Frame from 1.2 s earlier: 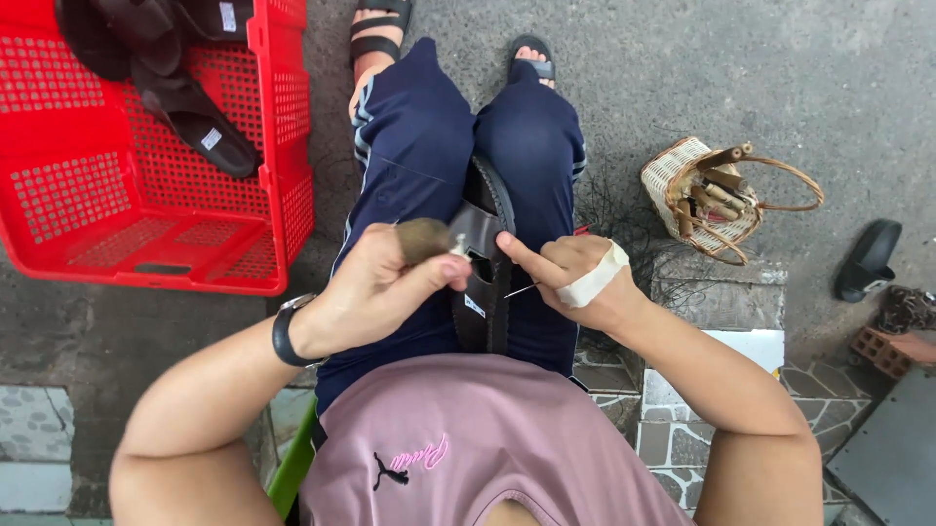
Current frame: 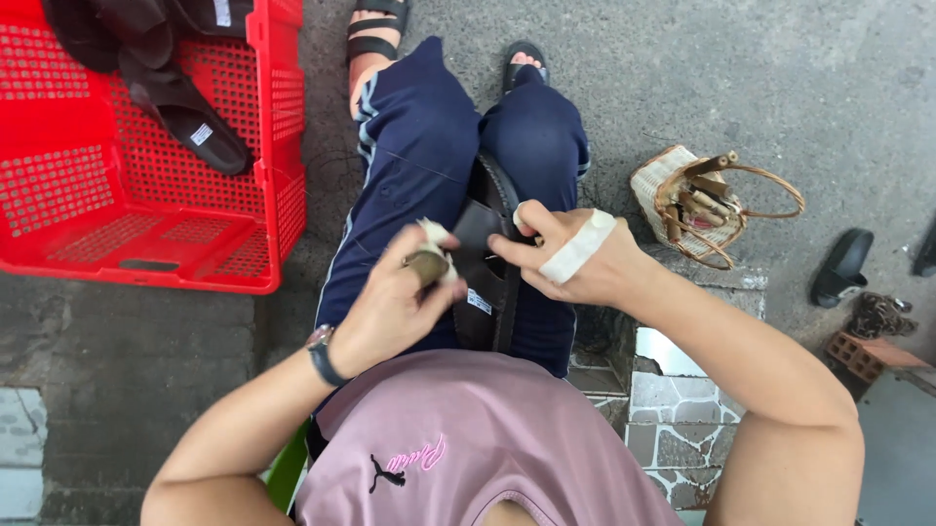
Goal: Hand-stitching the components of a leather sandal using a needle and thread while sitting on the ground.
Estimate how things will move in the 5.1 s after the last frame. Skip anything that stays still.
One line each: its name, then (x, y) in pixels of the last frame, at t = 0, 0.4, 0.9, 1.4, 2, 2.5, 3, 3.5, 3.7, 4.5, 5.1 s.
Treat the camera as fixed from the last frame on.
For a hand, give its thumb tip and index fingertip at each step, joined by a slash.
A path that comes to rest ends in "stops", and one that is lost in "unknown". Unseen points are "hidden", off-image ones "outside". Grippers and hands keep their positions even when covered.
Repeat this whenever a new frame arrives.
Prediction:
wooden-handled stitching awl: (524, 251) (528, 253) hidden hidden hidden (555, 254) (554, 254) (544, 249) (536, 249) (541, 253) (550, 260)
thin dark thread: hidden (411, 166) (412, 164) (407, 237) (413, 224) (419, 212) (390, 207) (390, 207) (390, 207) (381, 265) (390, 264)
left hand: (465, 281)/(454, 267) (475, 272)/(466, 249) (457, 289)/(486, 260) (324, 230)/(315, 223) (487, 276)/(493, 299) (387, 183)/(381, 154) (511, 282)/(501, 214) (516, 275)/(509, 203) (516, 274)/(511, 197) (474, 278)/(477, 277) (488, 282)/(482, 282)
right hand: (520, 253)/(494, 241) (519, 255)/(500, 239) (569, 312)/(529, 291) (644, 303)/(668, 274) (537, 252)/(514, 225) (550, 259)/(525, 239) (566, 265)/(527, 242) (566, 262)/(524, 233) (541, 258)/(509, 238) (539, 253)/(525, 247) (549, 256)/(534, 243)

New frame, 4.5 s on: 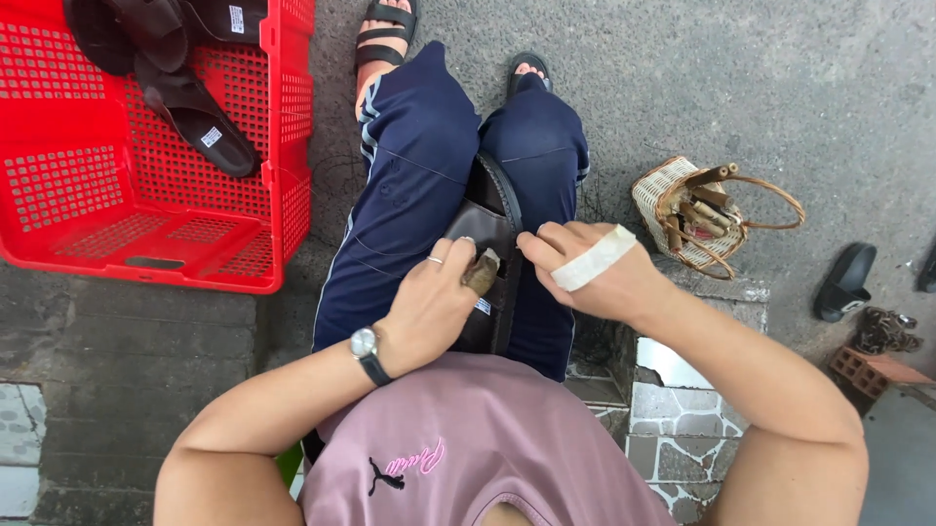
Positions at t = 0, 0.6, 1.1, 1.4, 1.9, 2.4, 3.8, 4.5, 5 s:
dark brown leather sandal: (486, 254) (492, 249) (485, 244) (490, 247) (488, 269) (496, 274) (481, 253) stops
wooden-handled stitching awl: (541, 253) (550, 259) (540, 256) (553, 280) (574, 320) (580, 294) (762, 327) (570, 286) (568, 266)
thin dark thread: (383, 263) (392, 261) (389, 260) (552, 238) (528, 299) hidden (456, 187) (469, 184) (480, 182)
left hand: (474, 277)/(478, 276) (488, 280)/(482, 280) (506, 289)/(504, 293) (470, 283)/(482, 276) (494, 255)/(494, 208) (530, 265)/(539, 250) (363, 135)/(390, 133) (512, 218)/(505, 249) (530, 53)/(520, 99)
right hand: (539, 253)/(525, 246) (548, 256)/(534, 243) (549, 255)/(528, 242) (637, 256)/(599, 223) (537, 327)/(541, 328) (563, 281)/(550, 270) (733, 312)/(737, 307) (540, 273)/(533, 259) (537, 258)/(531, 239)

